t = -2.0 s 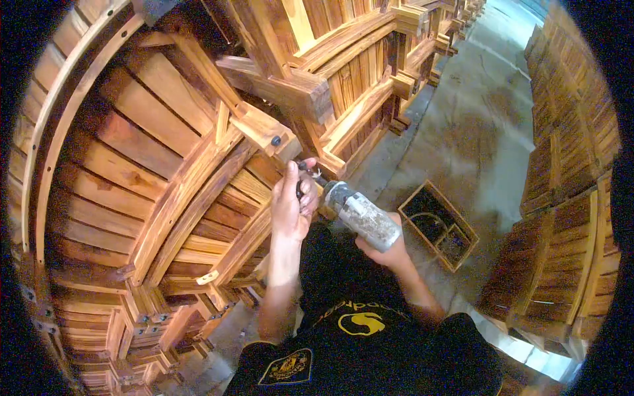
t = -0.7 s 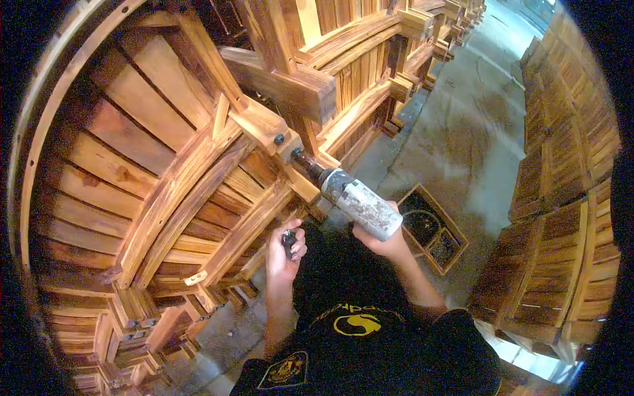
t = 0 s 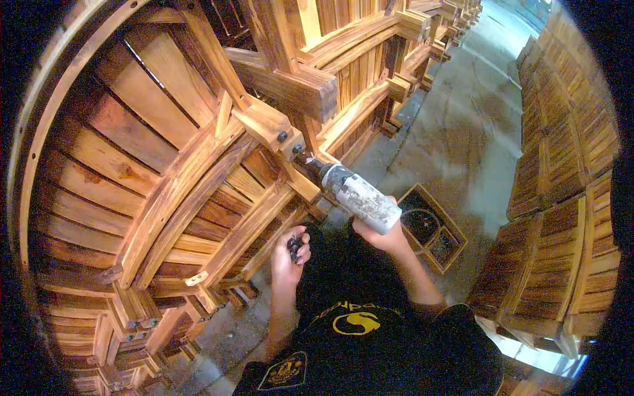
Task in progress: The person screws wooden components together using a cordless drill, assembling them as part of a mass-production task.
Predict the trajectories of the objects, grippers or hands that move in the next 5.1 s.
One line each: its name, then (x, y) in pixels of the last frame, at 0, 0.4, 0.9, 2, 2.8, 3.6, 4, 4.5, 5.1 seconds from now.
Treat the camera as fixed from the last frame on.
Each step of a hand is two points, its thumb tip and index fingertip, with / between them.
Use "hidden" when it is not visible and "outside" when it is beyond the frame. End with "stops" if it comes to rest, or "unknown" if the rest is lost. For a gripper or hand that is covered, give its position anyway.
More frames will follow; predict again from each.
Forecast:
silver pistol-grip drill: (358, 197) (357, 195) (357, 195) (356, 193) (357, 242) (360, 256) (361, 255) (359, 260) (361, 271)
handful of black screw-on feet: (294, 247) (303, 254) (300, 252) (304, 250) (287, 234) (293, 243) (295, 244) (298, 245) (324, 251)
left hand: (291, 229)/(301, 229) (303, 236)/(309, 236) (302, 236)/(308, 233) (303, 233)/(306, 236) (284, 217)/(295, 211) (292, 222)/(300, 215) (292, 223)/(306, 221) (287, 221)/(305, 226) (328, 230)/(333, 241)
right hand: (354, 225)/(350, 205) (353, 225)/(351, 202) (352, 225)/(351, 201) (351, 222)/(352, 199) (355, 272)/(358, 239) (360, 287)/(358, 257) (365, 279)/(357, 252) (367, 282)/(356, 255) (370, 285)/(368, 268)

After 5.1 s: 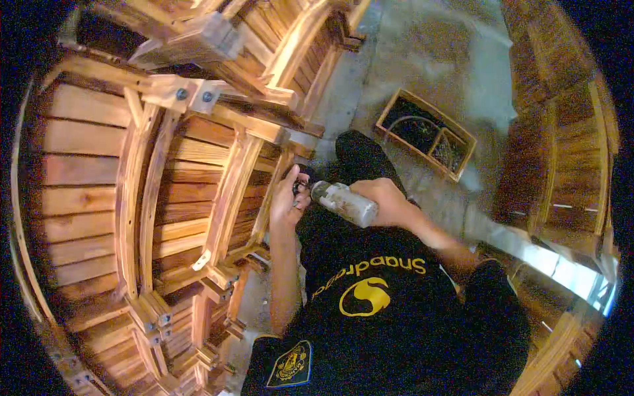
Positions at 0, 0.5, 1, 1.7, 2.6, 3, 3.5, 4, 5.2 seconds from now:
silver pistol-grip drill: (343, 202) (333, 151) (351, 158) (344, 160) (338, 163) (336, 163) (333, 162) stops
handful of black screw-on feet: (297, 190) (293, 165) (303, 152) (295, 154) (284, 194) (283, 197) (280, 200) (282, 205) (283, 191)
black screw-on foot: hidden hidden (295, 138) (284, 139) stops
left hand: (294, 166)/(304, 177) (282, 146)/(291, 148) (293, 133)/(304, 134) (290, 140)/(295, 134) (282, 179)/(286, 177) (282, 180)/(287, 179) (278, 185)/(284, 183) (281, 189)/(287, 186) (280, 172)/(286, 172)
right hand: (358, 215)/(349, 196) (341, 178)/(335, 167) (345, 174)/(338, 163) (337, 176)/(329, 164) (331, 181)/(325, 169) (329, 181)/(325, 168) (326, 183)/(321, 169) stops

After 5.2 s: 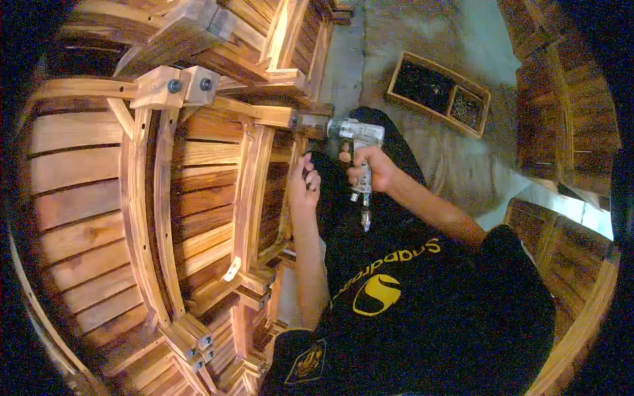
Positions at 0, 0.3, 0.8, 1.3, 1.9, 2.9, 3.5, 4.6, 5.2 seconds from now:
silver pistol-grip drill: (360, 142) (369, 149) (374, 149) (380, 145) (382, 145) (382, 144) (379, 145) (379, 146) (374, 146)
handful of black screw-on feet: (308, 178) (319, 146) (323, 142) (326, 154) (323, 149) (323, 144) stops
left hand: (301, 159)/(307, 157) (312, 127)/(317, 130) (320, 123)/(328, 127) (324, 137)/(329, 134) (316, 130)/(326, 132) (322, 127)/(329, 127) (316, 126)/(323, 127) (320, 121)/(326, 124) (315, 122)/(321, 125)
right hand: (357, 163)/(348, 151) (365, 166)/(358, 154) (370, 164)/(363, 151) (379, 159)/(370, 147) (380, 158)/(372, 146) (380, 159)/(372, 147) (378, 160)/(370, 148) (377, 160)/(369, 149) (372, 161)/(365, 150)

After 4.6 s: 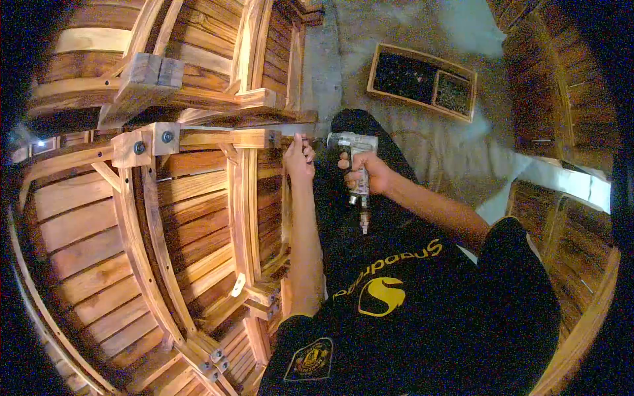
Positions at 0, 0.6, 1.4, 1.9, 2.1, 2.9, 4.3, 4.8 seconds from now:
silver pistol-grip drill: (356, 151) (350, 153) (351, 150) (350, 148) (350, 149) (344, 145) (333, 148) (333, 149)
handful of black screw-on feet: (305, 152) (302, 155) (300, 157) (298, 155) (297, 156) (301, 180) (316, 208) (312, 211)
black screw-on foot: (300, 137) (295, 139) (294, 140) (292, 139) (292, 138) (294, 135) (272, 138) (274, 140)
left hand: (296, 134)/(303, 136) (292, 136)/(299, 138) (291, 141)/(297, 138) (291, 140)/(295, 133) (291, 140)/(295, 134) (294, 162)/(301, 161) (309, 192)/(318, 190) (305, 195)/(312, 193)
right hand: (355, 167)/(346, 156) (351, 169)/(342, 158) (346, 169)/(338, 160) (345, 167)/(334, 158) (345, 167)/(335, 157) (338, 165)/(330, 156) (332, 169)/(324, 158) (331, 170)/(322, 160)

